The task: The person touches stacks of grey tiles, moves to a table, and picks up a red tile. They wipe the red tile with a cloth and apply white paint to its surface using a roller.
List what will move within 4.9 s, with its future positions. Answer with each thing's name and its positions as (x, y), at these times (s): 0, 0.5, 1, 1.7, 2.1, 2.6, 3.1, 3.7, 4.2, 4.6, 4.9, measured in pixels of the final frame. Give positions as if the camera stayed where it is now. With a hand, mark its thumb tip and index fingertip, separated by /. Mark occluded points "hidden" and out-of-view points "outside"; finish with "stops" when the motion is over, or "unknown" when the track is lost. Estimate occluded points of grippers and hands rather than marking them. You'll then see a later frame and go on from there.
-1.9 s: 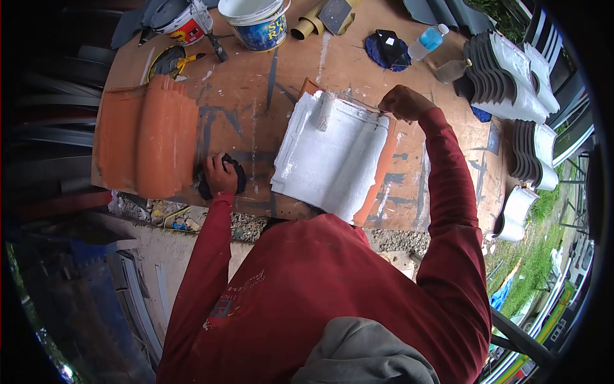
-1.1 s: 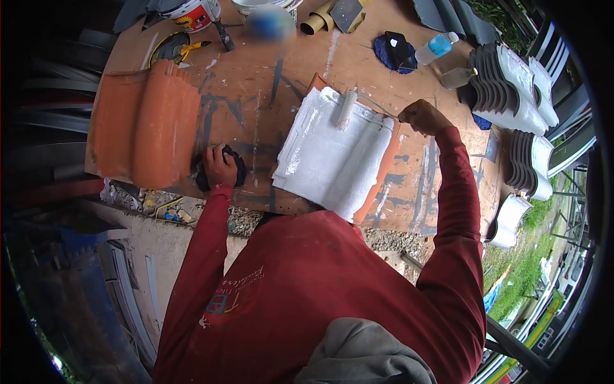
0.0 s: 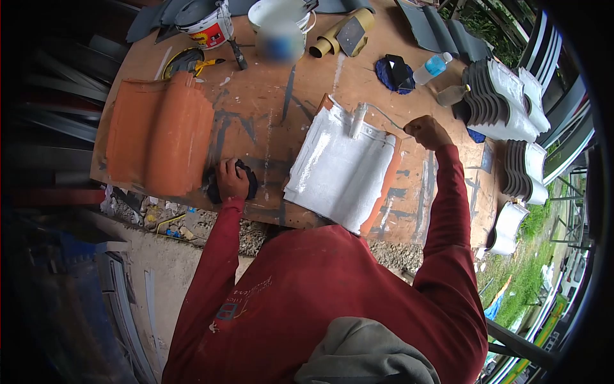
small paint roller with black handle: (381, 114) (359, 114) (350, 121) (352, 120) (349, 132) (361, 125) (361, 127) (333, 170) (362, 136) (342, 171) (339, 132)
right hand: (410, 125)/(407, 127) (365, 148)/(366, 139) (355, 154)/(357, 143) (351, 152)/(351, 143) (350, 161)/(351, 150) (361, 154)/(363, 146) (351, 153)/(350, 146) (328, 194)/(323, 188) (350, 158)/(349, 150) (339, 195)/(333, 188) (334, 148)/(328, 144)

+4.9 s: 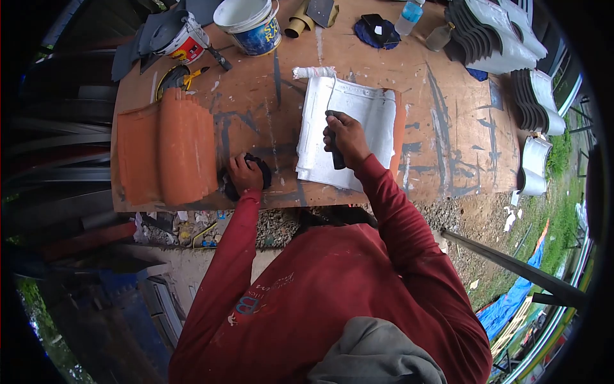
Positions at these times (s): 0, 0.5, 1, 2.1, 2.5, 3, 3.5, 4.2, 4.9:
small paint roller with black handle: (330, 98) (349, 170) (399, 121) (399, 181) (403, 223) (413, 129) (413, 134) (412, 201) (421, 148)
left hand: (248, 159)/(244, 151) (248, 159)/(244, 152) (248, 159)/(244, 152) (250, 159)/(246, 152) (251, 159)/(247, 152) (252, 159)/(247, 152) (253, 158)/(248, 152) (289, 158)/(287, 159) (290, 157)/(290, 162)
right hand: (329, 115)/(324, 113) (362, 199)/(355, 195) (390, 151)/(392, 142) (394, 214)/(393, 203) (404, 255)/(399, 249) (410, 148)/(404, 143) (410, 157)/(404, 154) (413, 231)/(405, 227) (421, 176)/(413, 173)

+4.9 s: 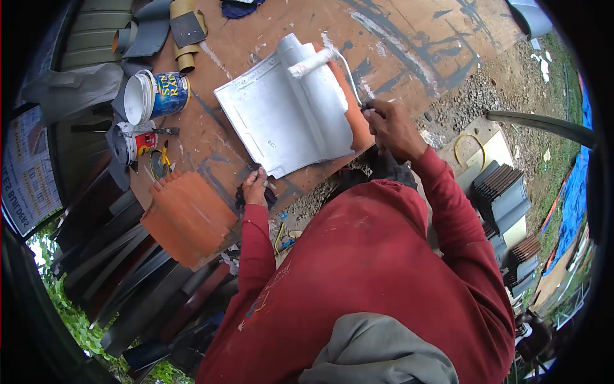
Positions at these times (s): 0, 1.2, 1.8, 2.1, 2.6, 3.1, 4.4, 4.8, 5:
small paint roller with black handle: (349, 77) (379, 110) (357, 72) (389, 136) (396, 157) (403, 164) (340, 116) (308, 60) (266, 86)
left hand: (261, 165)/(265, 167) (260, 165)/(264, 170) (258, 166)/(261, 172) (260, 166)/(262, 173) (261, 164)/(262, 171) (262, 166)/(265, 171) (253, 172)/(266, 171) (253, 176)/(265, 173) (253, 177)/(267, 175)
right hand: (369, 110)/(364, 108) (402, 141)/(395, 148) (373, 85)/(368, 96) (411, 163)/(401, 167) (418, 184)/(408, 187) (422, 191)/(415, 191) (373, 107)/(375, 106) (334, 47)/(341, 50) (287, 69)/(294, 71)

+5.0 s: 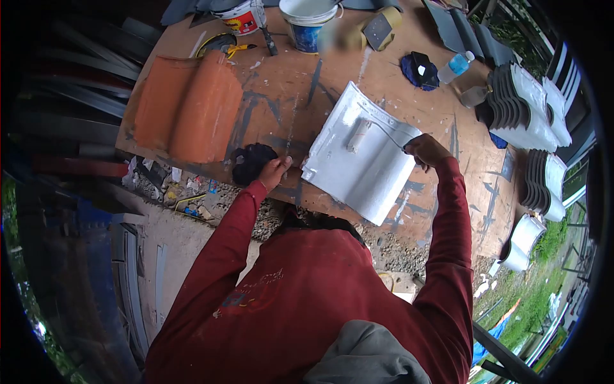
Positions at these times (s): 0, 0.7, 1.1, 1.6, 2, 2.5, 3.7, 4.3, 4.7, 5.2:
small paint roller with black handle: (386, 133) (302, 140) (194, 93) (153, 98) (170, 89) (172, 80) (167, 86) (162, 96) (197, 97) (162, 113)
left hand: (290, 156)/(293, 165) (208, 184)/(212, 186) (167, 170)/(171, 172) (164, 164)/(170, 164) (163, 164)/(168, 164) (164, 164)/(168, 164) (159, 163)/(164, 163) stops
right hand: (410, 146)/(407, 150) (325, 180)/(319, 159) (225, 111)/(214, 102) (162, 95)/(165, 95) (174, 79)/(178, 80) (188, 75)/(190, 77) (179, 88)/(181, 88) (175, 101)/(178, 100) (216, 99)/(215, 100) (175, 117)/(182, 117)

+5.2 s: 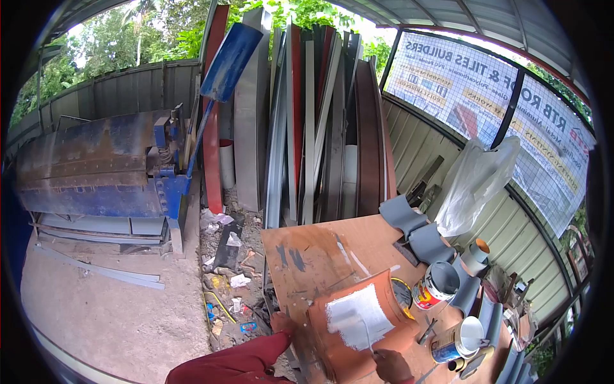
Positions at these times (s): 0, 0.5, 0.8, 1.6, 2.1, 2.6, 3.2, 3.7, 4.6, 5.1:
small paint roller with black handle: (367, 334) (359, 323) (374, 343) (369, 337) (369, 331) (367, 331) (384, 347) (358, 328) (369, 336) (362, 328)
right hand: (376, 354)/(375, 355) (365, 344)/(365, 343) (384, 361)/(384, 362) (381, 368)/(392, 343) (410, 345)/(413, 338) (395, 351)/(401, 340) (400, 360)/(398, 355) (368, 356)/(371, 351) (386, 351)/(385, 349) (371, 352)/(373, 347)

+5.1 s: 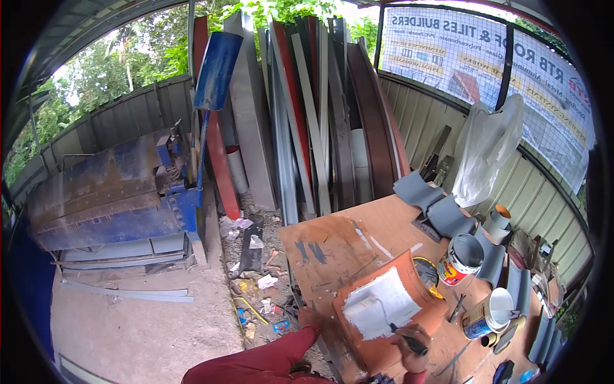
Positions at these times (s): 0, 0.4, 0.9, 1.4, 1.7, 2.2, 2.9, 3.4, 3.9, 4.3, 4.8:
small paint roller with black handle: (386, 315) (399, 326) (412, 332) (392, 327) (385, 322) (397, 333) (371, 310) (380, 322) (393, 334) (409, 347) (391, 333)
left hand: (306, 304)/(307, 307) (306, 304)/(306, 306) (306, 305)/(306, 308) (306, 303)/(307, 306) (305, 303)/(307, 306) (318, 309)/(310, 305) (322, 313)/(310, 307) (313, 306)/(306, 303) (278, 364)/(280, 360) outside/(257, 383) (278, 361)/(277, 360)
right hand: (397, 338)/(399, 333) (416, 345)/(418, 340) (429, 345)/(430, 338) (407, 346)/(408, 337) (399, 338)/(401, 329) (415, 349)/(417, 342) (384, 338)/(384, 329) (393, 343)/(393, 335) (406, 349)/(407, 343) (421, 359)/(421, 353) (399, 352)/(400, 346)

